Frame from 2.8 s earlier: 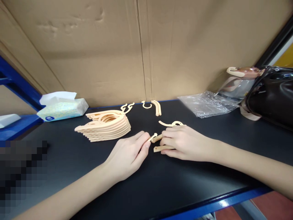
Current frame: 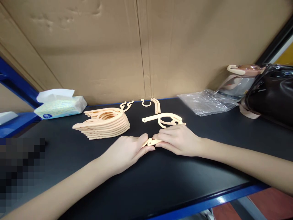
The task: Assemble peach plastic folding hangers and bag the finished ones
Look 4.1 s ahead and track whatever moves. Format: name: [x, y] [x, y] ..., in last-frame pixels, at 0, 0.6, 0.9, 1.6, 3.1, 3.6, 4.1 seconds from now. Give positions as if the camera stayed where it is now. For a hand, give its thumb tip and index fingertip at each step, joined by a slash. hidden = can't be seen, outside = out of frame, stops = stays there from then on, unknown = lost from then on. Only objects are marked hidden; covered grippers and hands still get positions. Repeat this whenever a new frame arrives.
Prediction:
right hand: [158, 144]/[156, 141] [158, 144]/[155, 141] [158, 144]/[155, 142] [159, 147]/[154, 146] [158, 144]/[154, 142] [158, 145]/[153, 141] [158, 148]/[156, 149]

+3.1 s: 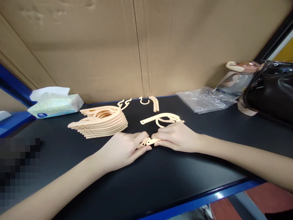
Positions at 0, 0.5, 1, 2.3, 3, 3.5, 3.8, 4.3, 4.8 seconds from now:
peach folding hanger body: [165, 126] [165, 126] [165, 129] [165, 127] [158, 134] [160, 133] [164, 127] [163, 128] [162, 128]
peach hanger extension arm: [141, 144] [143, 144] hidden [144, 145] [140, 152] [133, 140] [146, 127] [149, 128] [150, 129]
left hand: [149, 146]/[143, 146] [149, 146]/[140, 148] [148, 146]/[138, 148] [144, 144]/[140, 148] [142, 151]/[140, 155] [146, 149]/[146, 153] [141, 138]/[150, 141] [140, 138]/[147, 142] [149, 145]/[146, 144]
right hand: [156, 143]/[152, 140] [156, 143]/[151, 140] [156, 146]/[154, 147] [157, 142]/[153, 141] [158, 132]/[160, 134] [157, 131]/[155, 127] [162, 118]/[161, 117] stops

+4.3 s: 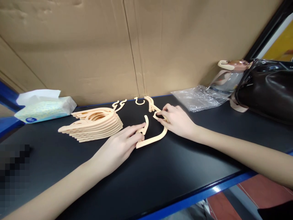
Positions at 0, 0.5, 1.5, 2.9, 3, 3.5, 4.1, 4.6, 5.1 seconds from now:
peach folding hanger body: [158, 128] [157, 128] [156, 128] [141, 142] [140, 145] [139, 141] [139, 140] [140, 140] [139, 137]
peach hanger extension arm: hidden hidden hidden [159, 119] [161, 120] [168, 126] [170, 125] [171, 123] [162, 123]
left hand: [135, 140]/[143, 142] [144, 146]/[141, 145] [143, 145]/[147, 144] [139, 138]/[141, 137] [140, 138]/[141, 139] [134, 137]/[141, 139] [133, 138]/[141, 135] [145, 149]/[146, 147] [144, 143]/[141, 146]
right hand: [159, 119]/[157, 115] [159, 119]/[157, 115] [156, 122]/[154, 119] [154, 129]/[152, 125] [158, 122]/[158, 118] [170, 120]/[168, 127] [168, 119]/[169, 122] [166, 120]/[169, 122] [164, 123]/[166, 126]

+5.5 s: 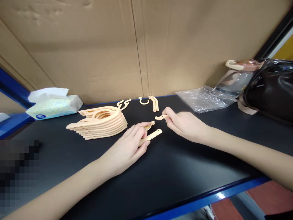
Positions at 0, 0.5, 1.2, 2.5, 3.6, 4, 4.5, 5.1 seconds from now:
peach folding hanger body: [144, 135] [143, 133] [143, 133] [146, 134] [144, 141] [144, 140] [144, 141] [144, 142]
peach hanger extension arm: [165, 117] [165, 125] [165, 126] [162, 132] [163, 134] [163, 133] [158, 143] [152, 152]
left hand: [148, 140]/[146, 143] [147, 140]/[145, 143] [147, 139]/[146, 143] [148, 141]/[154, 140] [156, 164]/[151, 133] [156, 161]/[151, 135] stops
right hand: [166, 120]/[165, 118] [163, 127]/[165, 132] [157, 132]/[159, 133] [159, 136]/[166, 131] [157, 167]/[164, 152] [156, 141]/[166, 135] [156, 157]/[163, 143] [159, 166]/[158, 151]

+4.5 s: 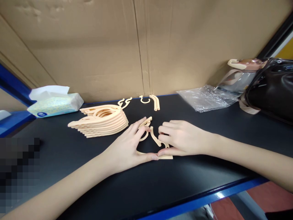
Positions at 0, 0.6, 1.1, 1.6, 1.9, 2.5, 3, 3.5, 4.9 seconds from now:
peach folding hanger body: [146, 139] [146, 141] [147, 144] [150, 140] [154, 143] [167, 154] [155, 127] [154, 130] [115, 109]
peach hanger extension arm: [146, 124] [146, 124] [147, 127] [148, 130] [148, 133] [152, 155] [144, 135] [144, 138] [103, 116]
peach hanger extension arm: [159, 142] [154, 150] [155, 153] [158, 139] [160, 133] [158, 141] [143, 121] [144, 125] hidden
left hand: [158, 158]/[153, 132] [157, 159]/[152, 132] [146, 134]/[152, 129] [141, 130]/[149, 129] [142, 136]/[152, 131] [154, 166]/[160, 133] [150, 140]/[145, 115] [149, 142]/[147, 120] [123, 118]/[122, 94]
right hand: [157, 155]/[164, 141] [160, 164]/[160, 150] [163, 159]/[158, 154] [168, 137]/[161, 139] [165, 130]/[160, 133] [160, 131]/[159, 131] [162, 118]/[168, 125] [162, 124]/[168, 128] [161, 121]/[161, 129]

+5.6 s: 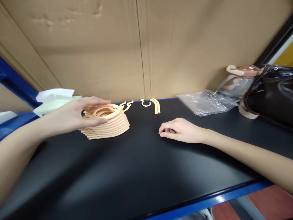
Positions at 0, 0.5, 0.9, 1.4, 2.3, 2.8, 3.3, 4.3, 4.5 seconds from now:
left hand: [112, 116]/[111, 104] [113, 120]/[113, 105] [102, 122]/[105, 101] [100, 123]/[104, 102] [101, 122]/[104, 102] [98, 123]/[103, 101] [98, 126]/[103, 102] [100, 127]/[106, 102] [100, 125]/[105, 103]

